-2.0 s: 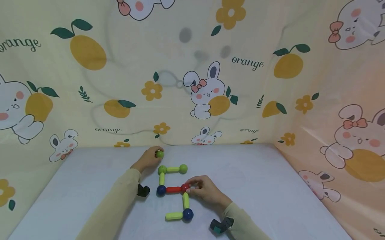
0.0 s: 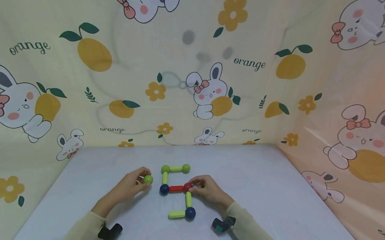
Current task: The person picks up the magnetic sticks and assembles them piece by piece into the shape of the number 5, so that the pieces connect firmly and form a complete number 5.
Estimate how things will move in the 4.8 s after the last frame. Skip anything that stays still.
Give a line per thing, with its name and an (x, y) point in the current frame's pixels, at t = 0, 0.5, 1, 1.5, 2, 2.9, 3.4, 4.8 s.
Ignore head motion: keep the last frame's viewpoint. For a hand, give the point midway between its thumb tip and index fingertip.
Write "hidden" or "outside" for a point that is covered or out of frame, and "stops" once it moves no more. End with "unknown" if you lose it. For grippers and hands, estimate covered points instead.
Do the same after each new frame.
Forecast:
green magnetic ball: (148, 179) (149, 187) (155, 197) (159, 205) (159, 207) (160, 210) (160, 211) (163, 213)
left hand: (154, 180) (156, 187) (163, 197) (166, 205) (166, 207) (167, 211) (168, 213) (171, 214)

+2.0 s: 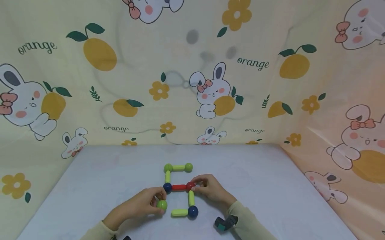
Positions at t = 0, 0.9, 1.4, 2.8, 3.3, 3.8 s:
green magnetic ball: (162, 205) (163, 208) (164, 210) (166, 211) stops
left hand: (169, 206) (170, 209) (171, 211) (174, 212) stops

